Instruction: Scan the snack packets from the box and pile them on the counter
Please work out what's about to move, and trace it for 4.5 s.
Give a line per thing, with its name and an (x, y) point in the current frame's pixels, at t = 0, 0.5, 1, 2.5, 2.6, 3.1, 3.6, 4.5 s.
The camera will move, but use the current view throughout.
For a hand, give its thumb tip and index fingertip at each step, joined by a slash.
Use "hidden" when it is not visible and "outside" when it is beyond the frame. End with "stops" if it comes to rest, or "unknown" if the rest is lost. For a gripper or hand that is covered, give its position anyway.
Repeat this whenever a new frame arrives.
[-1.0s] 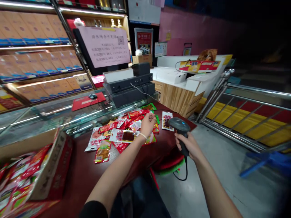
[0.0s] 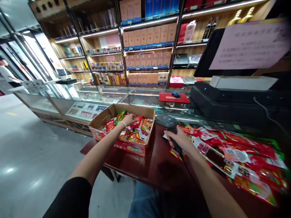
black barcode scanner: (169, 127) (168, 127) (189, 132) outside outside outside (263, 151) (168, 123)
long red snack packet: hidden (134, 119) (152, 110) outside outside outside stops
left hand: (138, 120)/(136, 117) (137, 122)/(135, 122) (152, 117)/(152, 114) outside outside outside (211, 131)/(209, 128) (149, 127)/(146, 126)
right hand: (164, 131)/(169, 131) (163, 132)/(168, 132) (182, 137)/(187, 135) outside outside outside (248, 153)/(253, 157) (163, 127)/(168, 128)

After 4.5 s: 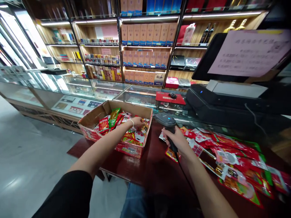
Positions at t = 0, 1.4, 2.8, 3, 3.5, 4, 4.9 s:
black barcode scanner: (167, 124) (207, 138) (197, 141) (200, 140) (202, 134) (168, 119) (171, 118)
small orange and white snack packet: (144, 125) (177, 133) (169, 132) (170, 134) hidden hidden hidden
left hand: (145, 127)/(142, 126) (177, 132)/(176, 130) (169, 133)/(166, 127) (170, 135)/(169, 130) (179, 130)/(182, 126) (142, 116)/(141, 114) (143, 128)/(140, 126)
right hand: (162, 129)/(166, 130) (202, 140)/(203, 143) (194, 146)/(194, 145) (196, 145)/(197, 144) (196, 139)/(200, 142) (164, 124)/(166, 125) (165, 124)/(168, 124)

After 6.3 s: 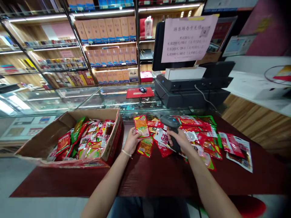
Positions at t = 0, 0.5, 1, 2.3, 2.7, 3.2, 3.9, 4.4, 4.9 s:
black barcode scanner: (171, 126) (168, 128) (166, 130) (166, 130) (162, 125) (133, 127) (127, 127) (158, 124) (182, 140)
orange snack packet with red-green border: (141, 126) (136, 133) (135, 129) (144, 133) (144, 137) stops
white packet of dark jerky: (108, 130) (108, 130) (108, 130) (108, 130) (108, 130) (108, 130) (106, 129) (119, 119) (147, 134)
left hand: (142, 134)/(138, 130) (128, 127)/(142, 130) (143, 134)/(142, 133) (143, 135)/(141, 129) (139, 132)/(140, 127) (104, 130)/(103, 128) (106, 132)/(103, 130) (116, 124)/(117, 120) (143, 138)/(144, 134)
right hand: (167, 131)/(169, 133) (163, 133)/(165, 134) (161, 135)/(166, 137) (162, 136)/(166, 137) (156, 132)/(161, 135) (128, 134)/(134, 137) (121, 135)/(127, 136) (152, 130)/(158, 132) (177, 148)/(180, 147)

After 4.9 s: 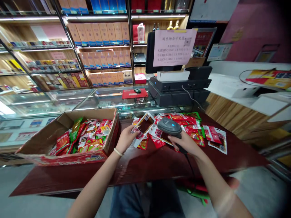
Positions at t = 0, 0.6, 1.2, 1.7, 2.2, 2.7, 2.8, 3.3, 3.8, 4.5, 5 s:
black barcode scanner: (171, 130) (227, 138) (264, 151) (231, 137) (153, 119) (118, 118) (117, 118) (122, 114) (129, 109) (124, 115) (122, 116)
white packet of dark jerky: (143, 128) (183, 135) (216, 136) (210, 137) stops
small yellow and white snack packet: hidden hidden hidden hidden hidden hidden hidden hidden (103, 120) (99, 113) (101, 115)
left hand: (139, 132)/(140, 129) (174, 133)/(177, 132) (210, 140)/(206, 132) (190, 125)/(189, 122) (116, 114)/(114, 114) (91, 124)/(88, 124) (93, 127)/(92, 127) (108, 132)/(108, 127) (105, 119)/(102, 121) (99, 111)/(100, 110) (99, 113)/(99, 113)
right hand: (168, 136)/(170, 136) (218, 140)/(224, 143) (252, 151)/(256, 155) (222, 140)/(226, 143) (147, 125)/(152, 128) (113, 125)/(118, 124) (112, 124)/(117, 123) (117, 120)/(123, 119) (124, 115)/(128, 115) (120, 120)/(125, 119) (119, 123)/(124, 122)

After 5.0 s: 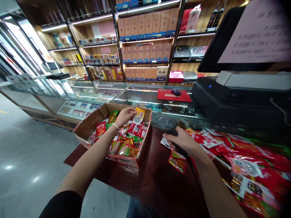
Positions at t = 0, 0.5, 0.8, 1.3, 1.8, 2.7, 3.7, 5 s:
black barcode scanner: (166, 126) (215, 119) (241, 119) (216, 117) (164, 125) (165, 126) (205, 130) (171, 126)
small yellow and white snack packet: (139, 115) (167, 123) (187, 142) (183, 141) (183, 141) (183, 141) (183, 141) hidden
long red snack packet: hidden hidden hidden hidden (134, 126) (135, 109) (150, 109) hidden
left hand: (138, 113)/(136, 113) (167, 121)/(163, 120) (183, 135)/(184, 137) (164, 116)/(163, 115) (135, 122)/(132, 122) (133, 111)/(132, 110) (148, 114)/(146, 112) (138, 122)/(136, 120)
right hand: (162, 135)/(167, 134) (207, 124)/(209, 124) (229, 125)/(229, 124) (207, 124)/(208, 124) (159, 131)/(163, 131) (160, 133)/(162, 129) (198, 138)/(203, 138) (165, 133)/(170, 131)

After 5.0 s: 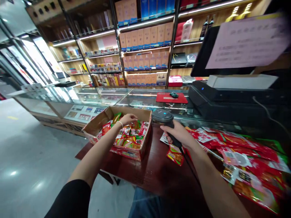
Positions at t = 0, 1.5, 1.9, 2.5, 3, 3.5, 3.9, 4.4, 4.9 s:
black barcode scanner: (165, 121) (162, 119) (158, 122) (157, 122) (157, 121) (189, 114) (222, 111) (221, 110) (178, 113)
small white and pink snack packet: hidden (135, 113) (133, 113) (134, 110) (133, 110) (148, 113) (164, 130) (186, 154) (186, 154)
left hand: (139, 121)/(137, 120) (135, 116)/(134, 114) (134, 112)/(133, 111) (135, 112)/(133, 110) (134, 111)/(132, 110) (148, 113)/(145, 112) (181, 132)/(183, 131) (175, 124)/(179, 122) (141, 116)/(141, 115)
right hand: (161, 126)/(165, 126) (157, 124)/(161, 123) (155, 128)/(158, 126) (154, 129)/(156, 124) (155, 129)/(157, 126) (184, 119)/(189, 117) (214, 116)/(218, 115) (213, 115)/(215, 114) (173, 118)/(174, 119)

